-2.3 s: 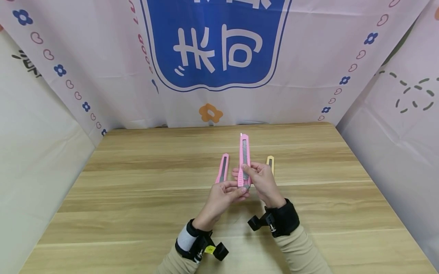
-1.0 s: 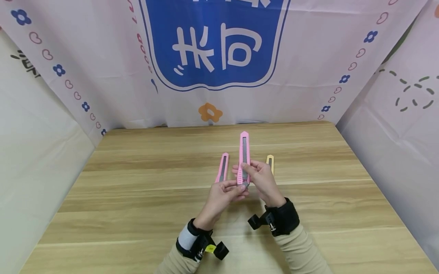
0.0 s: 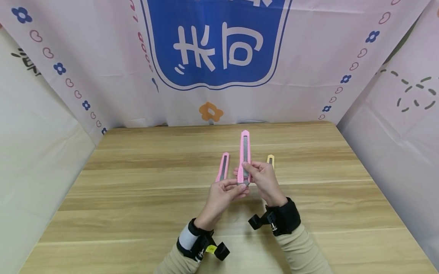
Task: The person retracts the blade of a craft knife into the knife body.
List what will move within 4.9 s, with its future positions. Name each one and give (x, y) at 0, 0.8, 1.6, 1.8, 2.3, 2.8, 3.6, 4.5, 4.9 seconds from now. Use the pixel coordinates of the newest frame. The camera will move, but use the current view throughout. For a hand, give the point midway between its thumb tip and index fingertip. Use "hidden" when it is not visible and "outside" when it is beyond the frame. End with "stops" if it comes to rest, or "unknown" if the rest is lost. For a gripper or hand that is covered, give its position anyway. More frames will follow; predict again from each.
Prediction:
pink craft knife: (245, 158) (244, 158) (242, 158) (244, 158) (245, 159) (240, 162) (236, 162) (193, 165) (184, 170)
left hand: (239, 184) (238, 184) (237, 183) (237, 184) (233, 181) (232, 180) (227, 179) (188, 180) (179, 185)

